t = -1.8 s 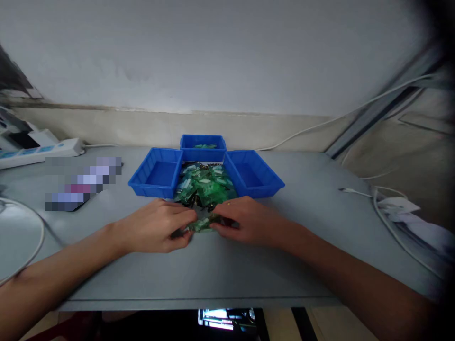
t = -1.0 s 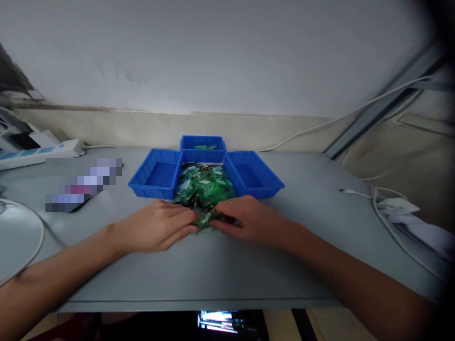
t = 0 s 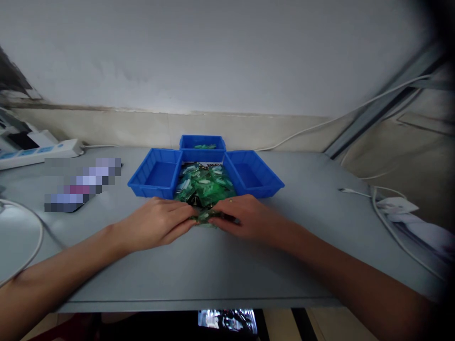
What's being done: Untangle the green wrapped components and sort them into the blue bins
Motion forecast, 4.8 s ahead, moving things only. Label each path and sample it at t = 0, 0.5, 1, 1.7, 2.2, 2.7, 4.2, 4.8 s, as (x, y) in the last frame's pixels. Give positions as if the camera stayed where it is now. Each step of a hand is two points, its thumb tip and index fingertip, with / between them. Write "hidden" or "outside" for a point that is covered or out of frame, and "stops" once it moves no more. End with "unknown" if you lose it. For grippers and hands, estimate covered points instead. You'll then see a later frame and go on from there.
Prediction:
left hand: (194, 224)/(194, 223) (192, 226)/(189, 229) (192, 224)/(184, 229) (196, 241)/(196, 236) (197, 240)/(209, 223) (194, 222)/(199, 220) (195, 219)/(185, 224) (196, 237)/(206, 225)
right hand: (212, 222)/(217, 223) (212, 218)/(225, 221) (213, 215)/(227, 224) (210, 224)/(213, 226) (206, 233)/(214, 228) (209, 220)/(203, 213) (213, 208)/(212, 208) (205, 234)/(213, 224)

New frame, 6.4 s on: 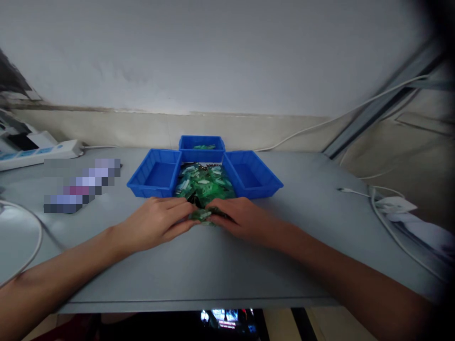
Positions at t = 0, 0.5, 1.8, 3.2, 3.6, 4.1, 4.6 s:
green plastic-wrapped component: (204, 216) (204, 211) (201, 215) (201, 212) (203, 213) (201, 207) (199, 213)
right hand: (210, 218)/(207, 216) (213, 216)/(205, 207) (209, 212)/(205, 209) (211, 210)/(204, 207) (211, 209)/(206, 209) (209, 210)/(221, 209) (204, 226)/(205, 210)

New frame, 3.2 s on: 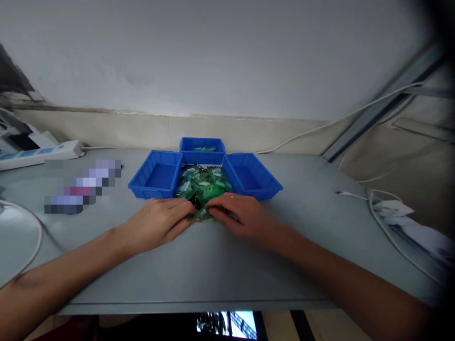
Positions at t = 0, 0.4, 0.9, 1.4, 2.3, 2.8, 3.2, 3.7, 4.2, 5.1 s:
left hand: (193, 219)/(189, 221) (195, 222)/(189, 222) (193, 219)/(195, 216) (192, 227)/(191, 227) (197, 231)/(198, 229) (197, 232)/(195, 231) (197, 233)/(195, 232) (198, 234)/(197, 232) (198, 235)/(200, 231) (197, 237)/(199, 233)
right hand: (212, 212)/(205, 209) (212, 211)/(207, 210) (210, 212)/(222, 211) (205, 228)/(206, 212) (206, 225)/(207, 214) (206, 227)/(205, 213) (206, 235)/(205, 213) (206, 230)/(201, 209) (205, 229)/(202, 209) (207, 232)/(202, 212)

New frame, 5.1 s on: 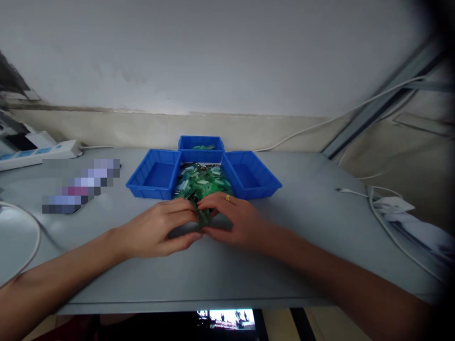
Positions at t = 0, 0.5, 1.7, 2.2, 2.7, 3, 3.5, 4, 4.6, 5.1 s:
green plastic-wrapped component: (203, 217) (204, 212) (200, 212) (197, 205) (197, 206) (191, 209) (194, 207) (199, 210) stops
left hand: (194, 236)/(197, 232) (193, 225)/(198, 230) (199, 218)/(188, 213) (197, 213)/(204, 189) (199, 214)/(204, 187) (198, 213)/(201, 188) (195, 213)/(193, 192) (197, 209)/(191, 211) (196, 212)/(193, 211) (198, 214)/(193, 219)
right hand: (205, 231)/(200, 211) (205, 226)/(202, 207) (203, 229)/(199, 204) (201, 225)/(198, 202) (201, 226)/(196, 205) (199, 228)/(194, 207) (229, 254)/(227, 233) (203, 226)/(200, 206) (206, 209)/(210, 214) (203, 216)/(208, 215)

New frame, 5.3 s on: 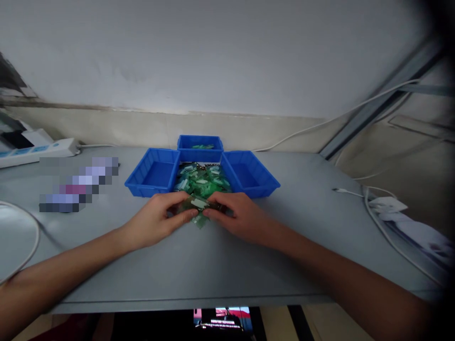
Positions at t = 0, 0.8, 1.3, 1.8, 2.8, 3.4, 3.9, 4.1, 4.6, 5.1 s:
green plastic-wrapped component: (199, 208) (198, 211) (198, 204) (196, 198) (200, 200) (195, 195) (203, 133) (200, 140) hidden hidden
left hand: (197, 211)/(189, 217) (200, 218)/(192, 220) (191, 203)/(181, 223) (184, 190)/(193, 193) (190, 200)/(188, 209) (185, 195)/(184, 194) (188, 219)/(194, 218) (188, 220)/(194, 219) stops
right hand: (206, 212)/(207, 214) (206, 220)/(207, 219) (208, 208)/(213, 211) (211, 200)/(209, 201) (208, 203)/(210, 200) (214, 204)/(201, 200) (211, 138)/(207, 139) (200, 143)/(199, 141) (193, 180)/(191, 171) (194, 178)/(192, 183)

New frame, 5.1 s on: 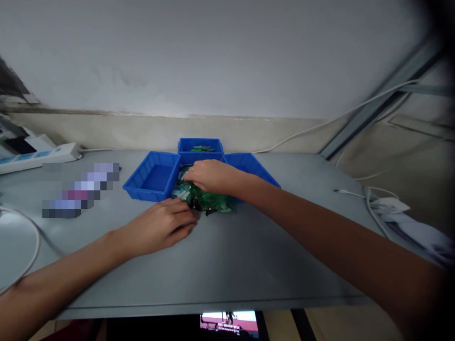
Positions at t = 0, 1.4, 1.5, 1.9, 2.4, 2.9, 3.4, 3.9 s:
green plastic-wrapped component: (185, 174) (193, 237) (195, 231) (202, 222) (197, 223) (200, 223) stops
left hand: (191, 226)/(199, 224) (194, 229)/(194, 230) (191, 230)/(193, 232) (195, 226)/(197, 226) (193, 228)/(186, 232) (195, 229)/(195, 229) stops
right hand: (195, 182)/(193, 187) (206, 227)/(200, 224) (207, 222)/(206, 218) (214, 226)/(219, 228) (202, 224)/(208, 228) (205, 228)/(213, 232) stops

